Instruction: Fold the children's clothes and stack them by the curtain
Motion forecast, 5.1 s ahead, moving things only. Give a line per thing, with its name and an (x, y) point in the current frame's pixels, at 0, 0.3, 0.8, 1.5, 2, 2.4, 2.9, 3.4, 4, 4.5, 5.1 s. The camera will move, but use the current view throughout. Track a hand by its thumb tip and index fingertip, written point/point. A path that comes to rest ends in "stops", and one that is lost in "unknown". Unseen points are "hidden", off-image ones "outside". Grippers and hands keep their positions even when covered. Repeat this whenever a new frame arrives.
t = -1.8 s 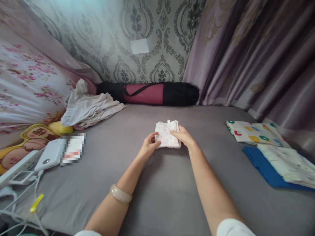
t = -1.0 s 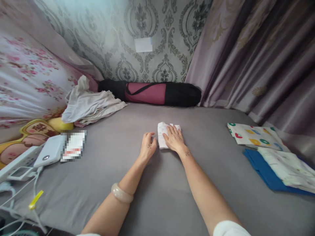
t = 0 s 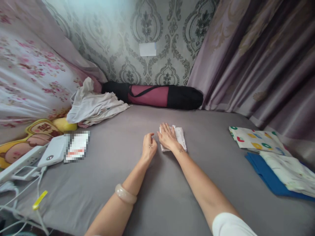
folded white garment with faint print: (174, 139) (174, 139) (174, 139) (174, 139) (177, 139) (175, 144) (171, 141) (181, 147) outside (298, 171) (280, 128)
left hand: (152, 139)/(155, 134) (152, 138)/(155, 135) (152, 139)/(155, 135) (154, 139)/(156, 136) (160, 139)/(158, 136) (163, 141)/(164, 136) (158, 139)/(159, 128) (166, 141)/(168, 135) (161, 140)/(164, 137) (161, 143)/(165, 139) (162, 143)/(164, 139)
right hand: (158, 132)/(161, 125) (157, 133)/(160, 126) (159, 132)/(161, 125) (167, 132)/(170, 127) (177, 135)/(181, 136) (169, 138)/(173, 134) (175, 127)/(171, 133) (183, 146)/(181, 140) outside (313, 177)/(308, 169) (294, 133)/(293, 125)

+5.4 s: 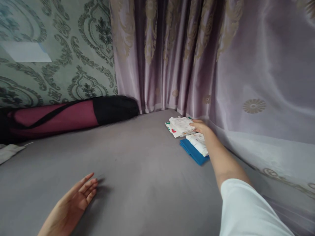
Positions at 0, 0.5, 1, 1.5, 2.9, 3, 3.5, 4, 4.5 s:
white long-sleeved child's shirt: outside outside outside outside outside outside hidden outside (32, 198)
left hand: (88, 184)/(93, 174) (89, 184)/(94, 174) (94, 179)/(95, 174) (86, 178)/(84, 177) unknown
right hand: (188, 123)/(189, 120) (190, 120)/(192, 120) (190, 124)/(192, 121) (122, 162)/(122, 157) (114, 168)/(117, 160) (114, 168)/(117, 160) (113, 169)/(114, 161) (25, 206)/(45, 187) (68, 174)/(79, 163)

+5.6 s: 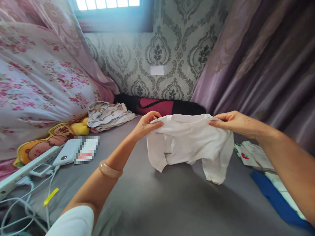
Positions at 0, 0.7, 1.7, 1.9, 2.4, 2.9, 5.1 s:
white long-sleeved child's shirt: (188, 139) (181, 115) (188, 120) (187, 116) (186, 123) (189, 117) (196, 114)
left hand: (164, 124)/(161, 119) (156, 92)/(155, 94) (164, 93)/(164, 93) (164, 92)/(163, 93) (165, 93)/(164, 92) (164, 86)/(165, 86) (171, 87)/(172, 89)
right hand: (210, 126)/(207, 126) (217, 94)/(212, 94) (226, 93)/(220, 96) (226, 94)/(222, 97) (222, 98)/(219, 102) (235, 94)/(230, 95) (241, 91)/(233, 95)

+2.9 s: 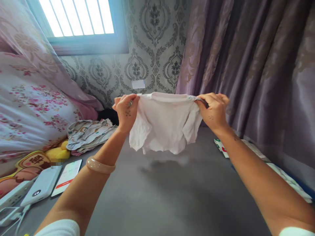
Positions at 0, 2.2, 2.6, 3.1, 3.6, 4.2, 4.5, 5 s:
white long-sleeved child's shirt: (166, 123) (171, 120) (171, 126) (169, 131) (173, 134) outside (175, 223) (167, 185)
left hand: (139, 99)/(141, 99) (145, 100)/(147, 101) (143, 98)/(144, 98) (144, 107)/(145, 108) (142, 107)/(145, 107) (104, 136)/(112, 126) (127, 129)/(130, 121) (146, 146)/(146, 146)
right hand: (195, 100)/(194, 101) (198, 98)/(196, 100) (200, 99)/(197, 102) (197, 107)/(195, 109) (202, 106)/(201, 108) (253, 132)/(246, 124) (214, 132)/(210, 130) (181, 147)/(181, 147)

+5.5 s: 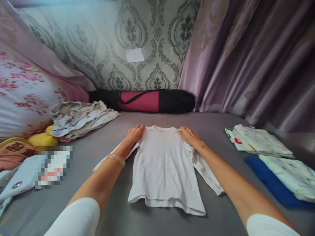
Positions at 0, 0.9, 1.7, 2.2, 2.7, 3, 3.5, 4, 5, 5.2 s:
white long-sleeved child's shirt: (164, 164) (162, 157) (159, 155) (161, 154) stops
left hand: (144, 129)/(144, 129) (150, 131)/(151, 125) (183, 136)/(187, 133) (187, 138)/(187, 132) (192, 138)/(185, 131) (193, 140)/(186, 131) (195, 143)/(186, 131) stops
right hand: (180, 132)/(180, 132) (196, 133)/(196, 137) (214, 149)/(214, 149) (221, 148)/(229, 153) (233, 147)/(230, 145) (232, 151)/(229, 153) (236, 155)/(231, 151) (218, 142)/(217, 144) (232, 150)/(230, 148) (238, 152)/(233, 146)

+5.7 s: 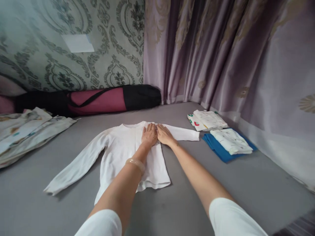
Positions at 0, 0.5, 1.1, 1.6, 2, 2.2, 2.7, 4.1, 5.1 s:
white long-sleeved child's shirt: (133, 153) (133, 153) (133, 153) (133, 153) (133, 153) (134, 155) (132, 155) (142, 153) (131, 155)
left hand: (156, 130)/(154, 124) (156, 130)/(154, 124) (156, 130)/(155, 124) (99, 163)/(99, 156) (98, 214)/(95, 193) (103, 199)/(103, 187) (89, 208)/(100, 198) (54, 148)/(50, 149) (95, 192)/(78, 207)
right hand: (157, 130)/(156, 125) (171, 133)/(176, 128) (181, 136)/(187, 130) (179, 143)/(179, 136) (161, 186)/(160, 173) (161, 185)/(160, 176) (175, 179)/(164, 179) (162, 154)/(163, 157) (165, 171)/(174, 176)

